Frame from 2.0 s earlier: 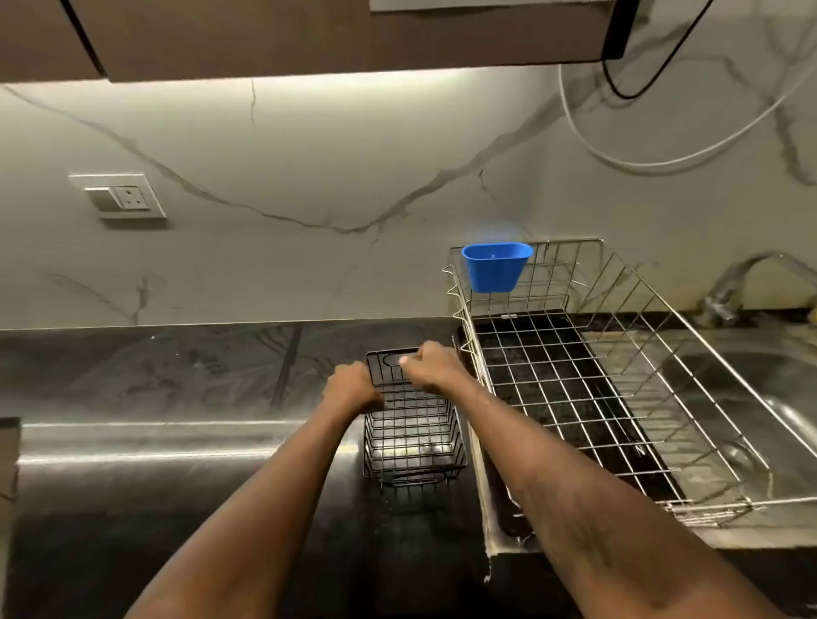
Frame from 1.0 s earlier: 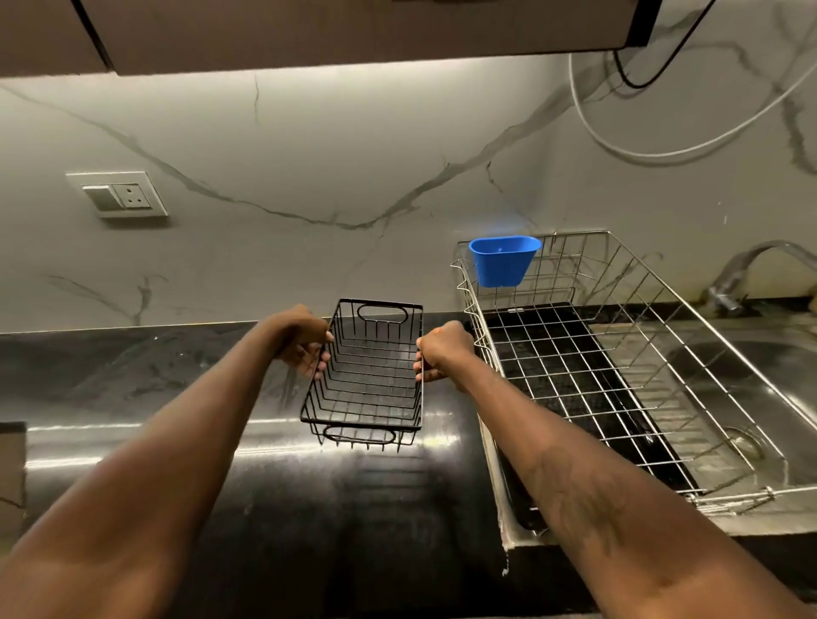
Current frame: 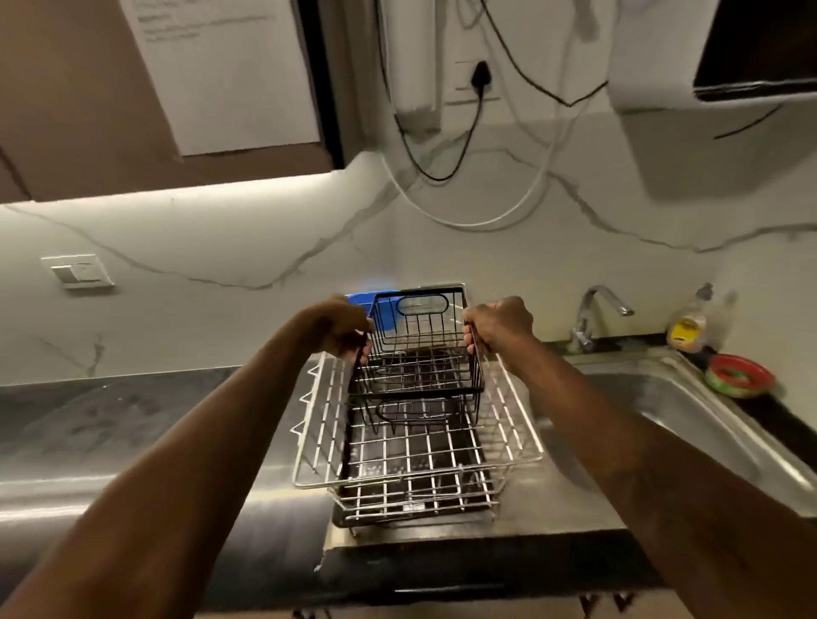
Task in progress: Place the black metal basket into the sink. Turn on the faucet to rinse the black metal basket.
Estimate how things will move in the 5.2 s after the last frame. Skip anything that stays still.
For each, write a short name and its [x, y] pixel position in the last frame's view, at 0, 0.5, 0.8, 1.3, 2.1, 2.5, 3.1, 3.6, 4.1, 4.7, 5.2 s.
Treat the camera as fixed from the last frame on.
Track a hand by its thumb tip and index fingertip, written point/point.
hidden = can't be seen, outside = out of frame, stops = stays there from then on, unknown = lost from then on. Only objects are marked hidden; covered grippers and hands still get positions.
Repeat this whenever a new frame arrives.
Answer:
black wire basket: [419, 355] [568, 355] [602, 380] [637, 406] [618, 439] [619, 437] [619, 438] [619, 438] [620, 439] [627, 456] [625, 455]
left hand: [363, 325]/[370, 331] [513, 324]/[516, 333] [546, 349]/[548, 361] [583, 390]/[591, 400] [582, 431]/[581, 436] [579, 408]/[578, 412] [592, 333]/[593, 339] [580, 345]/[582, 359] [578, 419]/[579, 425] [584, 437]/[583, 433] [584, 433]/[584, 434]
right hand: [472, 316]/[471, 324] [615, 323]/[611, 330] [641, 354]/[637, 363] [668, 387]/[666, 395] [649, 435]/[642, 430] [645, 430]/[642, 431] [642, 409]/[635, 409] [630, 406]/[626, 405] [614, 397]/[612, 396] [585, 408]/[582, 411] [586, 410]/[569, 406]

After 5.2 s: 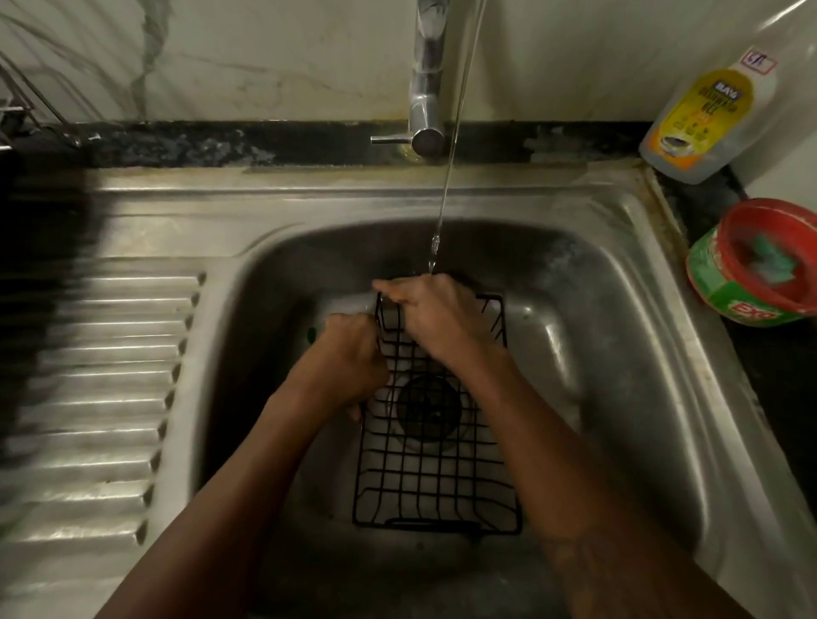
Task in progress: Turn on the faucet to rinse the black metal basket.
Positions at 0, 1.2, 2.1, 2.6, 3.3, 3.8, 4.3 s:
black wire basket: [437, 415] [434, 436] [454, 369] [437, 364] [446, 368] [465, 367] [459, 366]
left hand: [376, 354]/[378, 354] [381, 318]/[376, 314] [370, 335]/[366, 337] [349, 326]/[347, 336] [349, 329]/[345, 333] [369, 324]/[364, 327] [357, 334]/[346, 334]
right hand: [408, 295]/[377, 282] [398, 305]/[412, 298] [457, 306]/[444, 294] [452, 300]/[437, 287] [483, 304]/[479, 289] [390, 312]/[375, 304] [382, 336]/[381, 324]

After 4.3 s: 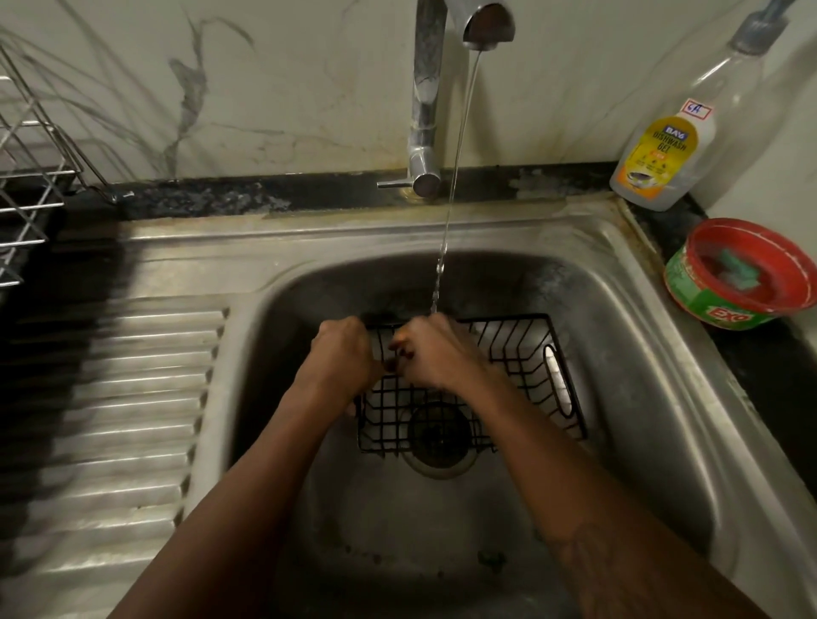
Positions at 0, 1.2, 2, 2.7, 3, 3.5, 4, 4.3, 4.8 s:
black wire basket: [467, 384] [441, 374] [446, 376] [434, 432] [457, 429] [467, 432] [460, 439] [453, 442] [451, 440]
left hand: [368, 361]/[359, 360] [351, 362]/[349, 364] [364, 362]/[365, 314] [395, 361]/[387, 368] [399, 351]/[395, 364] [395, 372]/[394, 373] [389, 379]/[384, 376] stops
right hand: [391, 363]/[390, 351] [416, 346]/[431, 349] [433, 354]/[443, 339] [433, 325]/[418, 311] [420, 320]/[402, 302] [441, 327]/[415, 303] [471, 333]/[443, 306] [424, 343]/[386, 311] [407, 339]/[377, 308]

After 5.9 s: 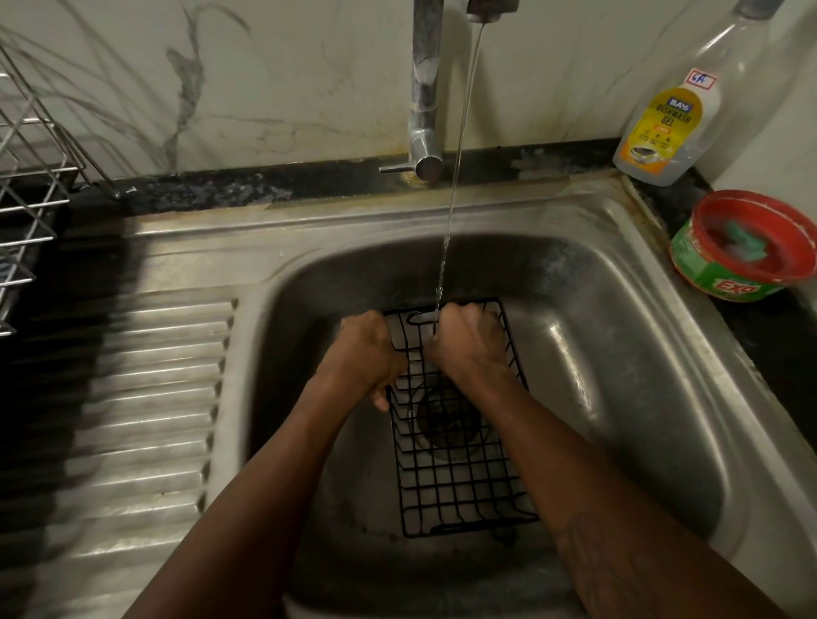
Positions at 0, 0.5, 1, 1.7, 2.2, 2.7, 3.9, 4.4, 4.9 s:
black wire basket: [460, 417] [465, 417] [468, 420] [470, 418] [490, 372] [459, 369] [460, 369] [456, 370] [473, 370]
left hand: [395, 364]/[388, 358] [398, 367]/[389, 360] [402, 369]/[398, 360] [384, 337]/[371, 340] [399, 352]/[393, 354] [371, 345]/[365, 344] [373, 348]/[366, 352] [376, 347]/[365, 351] [378, 352]/[372, 361]
right hand: [439, 337]/[448, 333] [436, 341]/[437, 339] [443, 338]/[448, 339] [420, 314]/[415, 313] [399, 332]/[378, 309] [434, 320]/[407, 296] [490, 311]/[468, 294] [479, 308]/[456, 295] [418, 347]/[409, 347]

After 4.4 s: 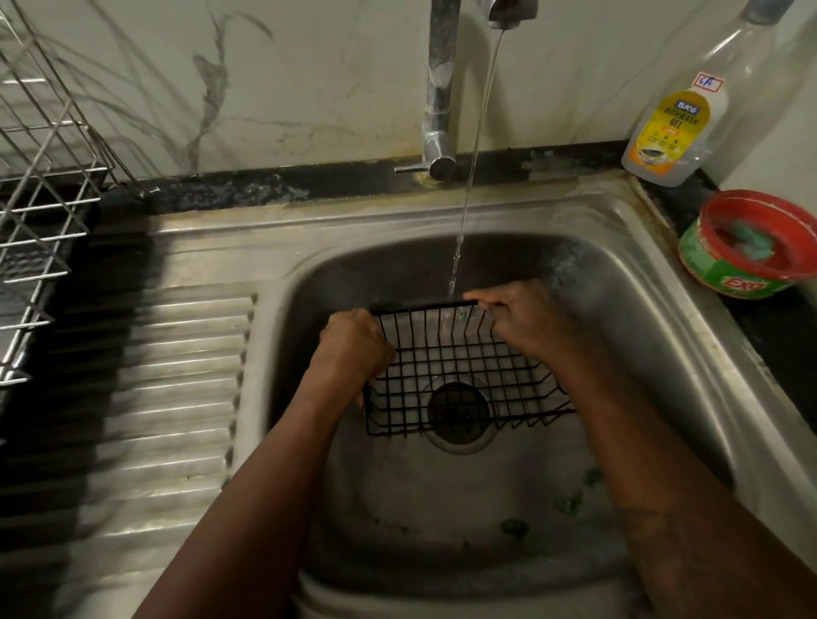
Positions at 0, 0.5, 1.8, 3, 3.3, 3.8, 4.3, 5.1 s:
black wire basket: [467, 366] [483, 366] [433, 419] [471, 405] [472, 404] [473, 402] [469, 392] [475, 402]
left hand: [388, 343]/[378, 347] [390, 347]/[384, 357] [421, 335]/[402, 338] [407, 347]/[406, 354] [416, 348]/[413, 355] [414, 348]/[410, 351] [406, 339]/[407, 351] [417, 350]/[414, 356]
right hand: [489, 306]/[467, 293] [430, 344]/[420, 344] [428, 363]/[425, 352] [481, 300]/[461, 278] [435, 312]/[425, 291] [468, 305]/[457, 291] [442, 349]/[450, 300] [407, 356]/[417, 322]

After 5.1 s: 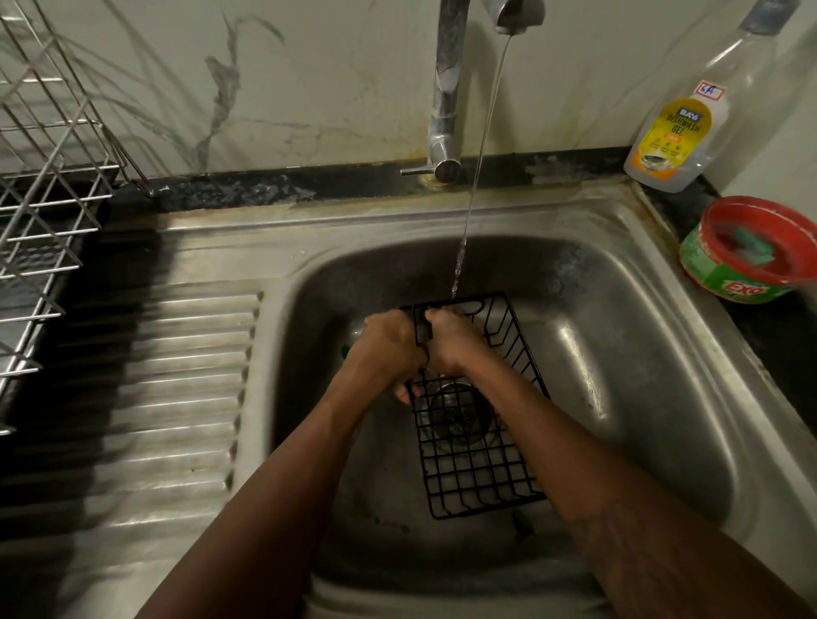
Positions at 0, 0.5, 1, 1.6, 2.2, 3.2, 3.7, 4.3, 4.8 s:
black wire basket: [476, 403] [476, 402] [466, 397] [477, 402] [491, 382] [483, 339] [470, 341] [460, 341] [473, 355]
left hand: [419, 351]/[416, 356] [406, 352]/[405, 359] [409, 349]/[402, 360] [422, 350]/[412, 356] [410, 300]/[389, 320] [385, 279]/[396, 291] [369, 291]/[386, 323] [357, 293]/[368, 331] [371, 297]/[377, 317]
right hand: [409, 357]/[419, 324] [472, 288]/[454, 279] [409, 354]/[408, 339] [418, 345]/[426, 339] [421, 389]/[410, 344] [460, 306]/[449, 304] [490, 303]/[474, 303] [473, 308]/[456, 313] [408, 357]/[391, 366]

